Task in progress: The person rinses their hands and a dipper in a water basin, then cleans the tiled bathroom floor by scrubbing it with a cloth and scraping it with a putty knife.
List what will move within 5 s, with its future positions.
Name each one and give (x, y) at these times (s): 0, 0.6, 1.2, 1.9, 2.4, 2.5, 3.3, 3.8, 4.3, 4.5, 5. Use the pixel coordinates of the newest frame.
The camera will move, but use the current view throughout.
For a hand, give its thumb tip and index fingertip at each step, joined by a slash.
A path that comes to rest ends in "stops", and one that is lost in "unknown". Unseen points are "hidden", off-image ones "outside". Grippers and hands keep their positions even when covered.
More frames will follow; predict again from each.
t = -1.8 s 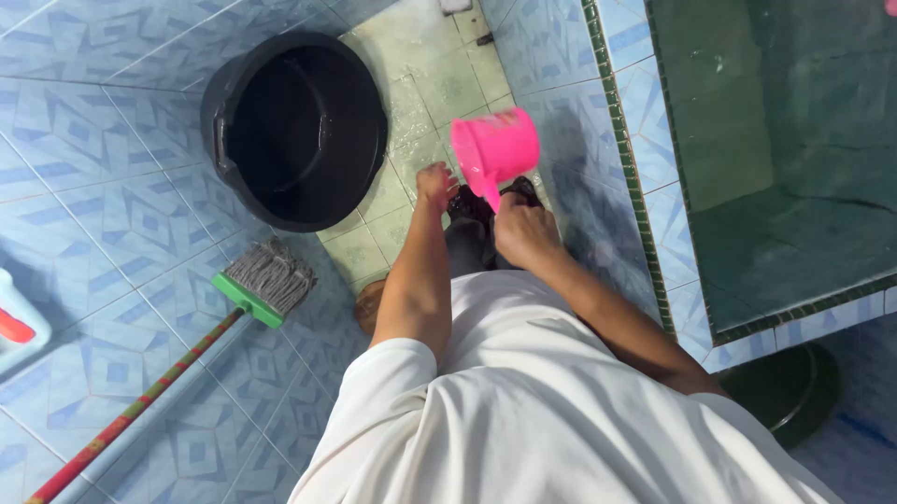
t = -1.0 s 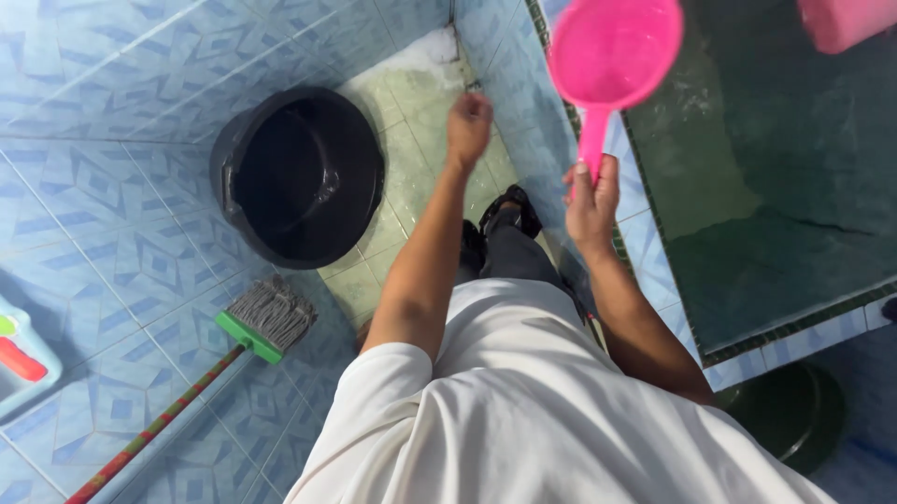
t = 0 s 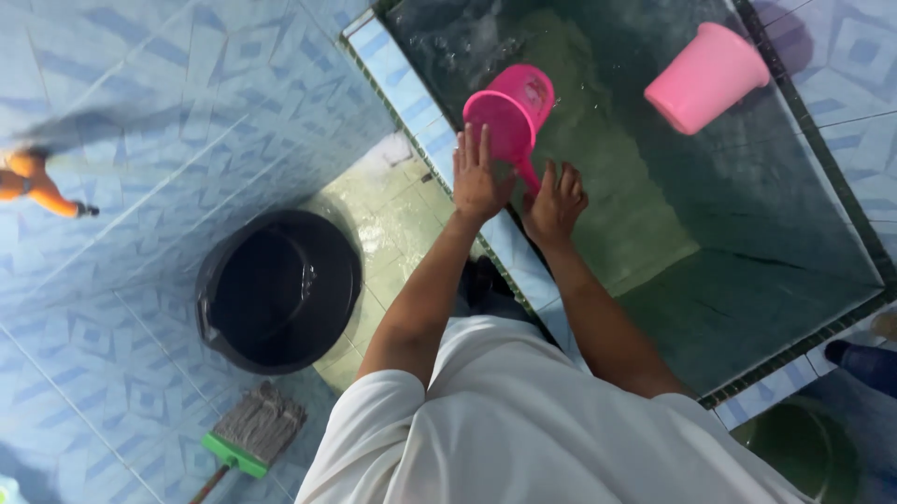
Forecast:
left hand: (515, 174)/(484, 126) (505, 73)/(472, 26) (472, 66)/(469, 63) outside outside outside outside outside outside outside (509, 29)/outside
right hand: (527, 194)/(549, 162) (501, 85)/(539, 51) (531, 57)/(532, 63) outside outside outside outside outside outside outside (559, 18)/(565, 10)

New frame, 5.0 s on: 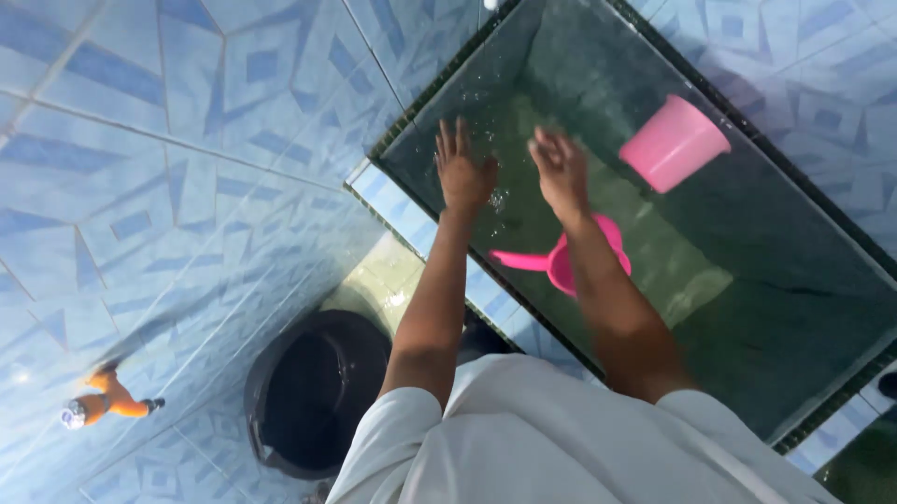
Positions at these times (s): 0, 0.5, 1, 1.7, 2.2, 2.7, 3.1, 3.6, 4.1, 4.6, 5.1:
hot pink plastic dipper: (582, 258) (614, 283) (616, 322) (596, 308) stops
left hand: (493, 157)/(459, 119) (545, 276)/(541, 256) (529, 292)/(494, 261) (477, 248)/(421, 223) (452, 233)/(401, 231) (531, 316)/(487, 301) (587, 411)/(600, 382) (657, 474)/(674, 449) outside outside outside
right hand: (536, 143)/(540, 131) (636, 238)/(644, 239) (657, 264)/(657, 271) (555, 216)/(569, 203) (439, 239)/(431, 225) (540, 378)/(559, 353) (594, 404)/(613, 384) (655, 463)/(678, 447) outside (698, 478)/(704, 474) (650, 428)/(673, 426)

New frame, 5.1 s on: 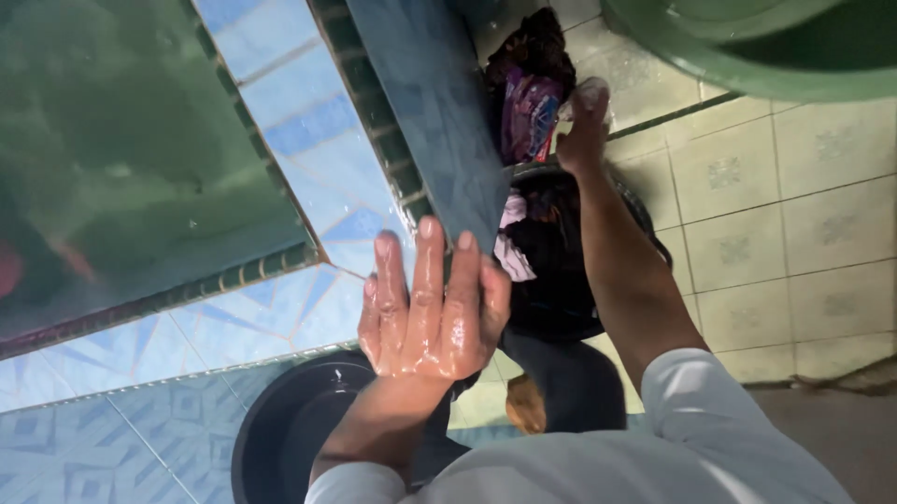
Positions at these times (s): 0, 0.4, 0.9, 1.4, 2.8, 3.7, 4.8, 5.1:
small pale cleaning cloth: (587, 98) (570, 161) (441, 240) (451, 261) (558, 234) (459, 223) (550, 184) (524, 177)
black handled tub of laundry: (568, 255) (568, 255) (566, 245) (570, 235) (738, 197) stops
left hand: (475, 259)/(461, 231) (530, 281)/(518, 262) (441, 248)/(459, 237) (444, 248)/(475, 247) (535, 227)/(560, 227) (428, 233)/(419, 225) (468, 276)/(442, 240) (471, 275)/(444, 241)
right hand: (563, 133)/(576, 93) (546, 163)/(569, 156) (437, 240)/(443, 226) (444, 269)/(454, 253) (557, 250)/(564, 230) (502, 223)/(512, 205) (573, 180)/(585, 166) (504, 188)/(529, 170)

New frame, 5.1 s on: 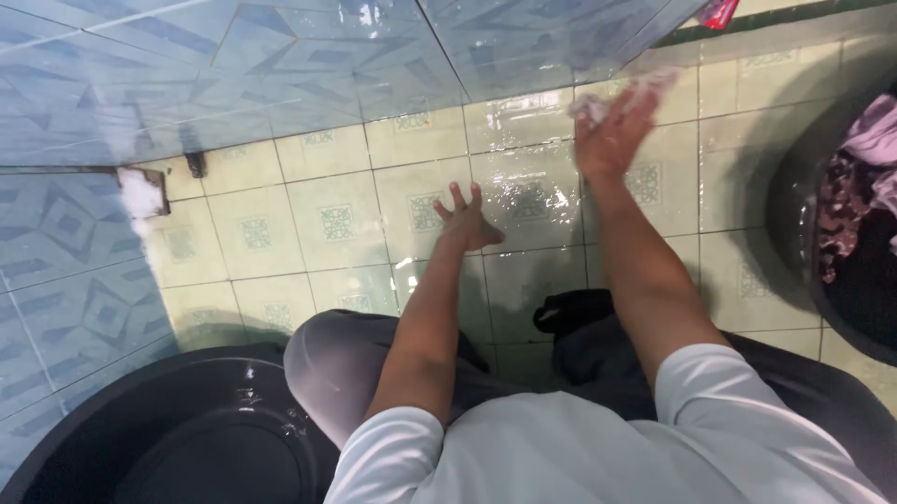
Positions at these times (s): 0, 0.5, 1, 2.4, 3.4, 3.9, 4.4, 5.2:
small pale cleaning cloth: (624, 98) (509, 154) (531, 126) (470, 127) (682, 133) (485, 122) (636, 157) (568, 137)
left hand: (503, 241)/(470, 185) (498, 242)/(471, 187) (490, 217)/(449, 176) (375, 217)/(337, 206) (472, 238)/(421, 177) (472, 241)/(422, 174) (424, 222)/(356, 189) (391, 233)/(329, 201)
right hand: (583, 115)/(635, 87) (516, 143)/(517, 120) (503, 151)/(528, 117) (488, 122)/(489, 112) (665, 130)/(688, 116) (488, 147)/(467, 130) (606, 158)/(635, 145) (560, 133)/(573, 121)

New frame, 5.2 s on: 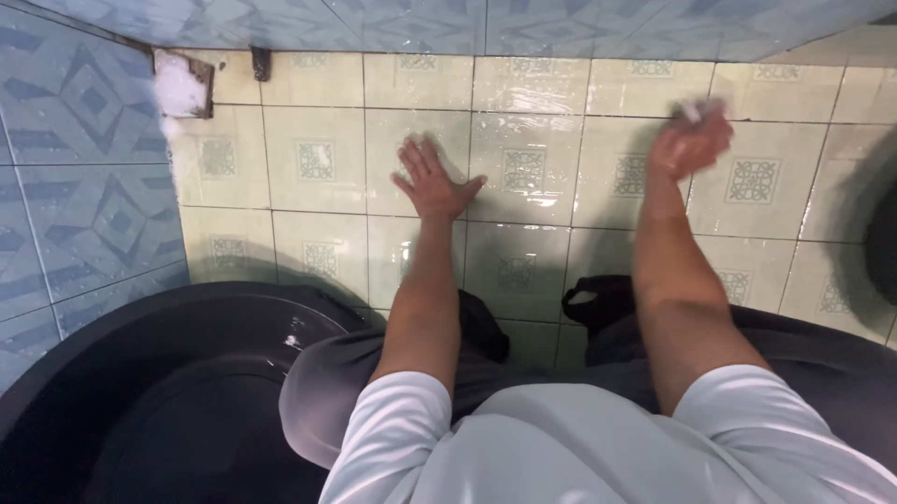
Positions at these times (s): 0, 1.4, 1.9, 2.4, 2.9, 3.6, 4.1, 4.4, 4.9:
small pale cleaning cloth: (698, 116) (583, 82) (720, 112) outside (752, 73) (800, 106) (556, 122) (730, 135) (511, 141)
left hand: (485, 187)/(422, 139) (492, 201)/(415, 138) (578, 184)/(535, 100) (607, 189)/(610, 97) (600, 189)/(608, 101) (532, 210)/(478, 139) (506, 219)/(477, 140) (503, 218)/(477, 140) (496, 211)/(476, 136)
right hand: (690, 110)/(709, 101) (574, 116)/(573, 84) (751, 122)/(739, 89) (891, 104)/outside (733, 86)/(745, 69) (738, 123)/(787, 104) (580, 117)/(587, 94) (730, 142)/(768, 129) (508, 170)/(503, 148)

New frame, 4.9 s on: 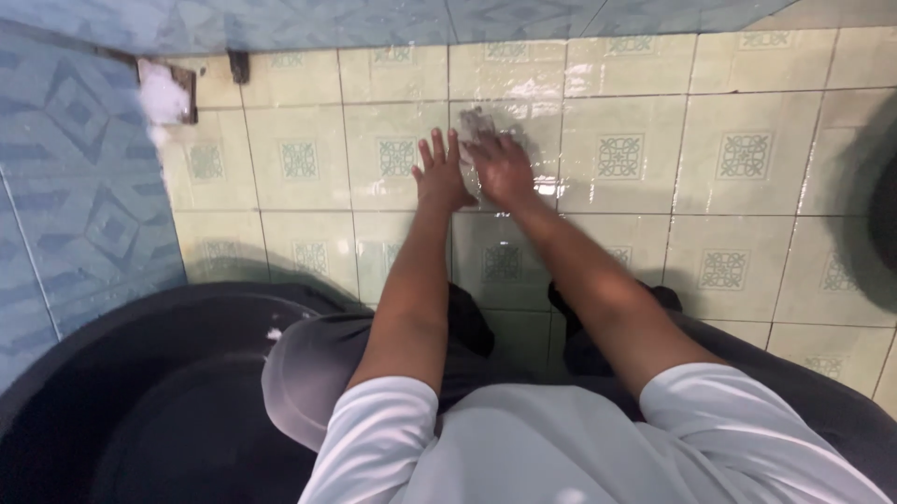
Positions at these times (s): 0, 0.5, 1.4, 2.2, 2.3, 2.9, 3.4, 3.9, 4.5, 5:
small pale cleaning cloth: (485, 132) (642, 125) (478, 183) (376, 95) (436, 179) (347, 138) (648, 85) (502, 58) (577, 75) (407, 93)
left hand: (476, 204)/(451, 129) (478, 195)/(431, 134) (357, 120)/(354, 92) (375, 225)/(367, 158) (366, 211)/(342, 147) (347, 207)/(319, 138) (353, 193)/(306, 134) stops
right hand: (484, 161)/(477, 139) (607, 147)/(632, 125) (489, 196)/(473, 194) (404, 133)/(385, 126) (457, 185)/(439, 186) (361, 139)/(350, 140) (631, 96)/(647, 70) (481, 66)/(490, 48) (556, 91)/(573, 70) (401, 114)/(396, 88)

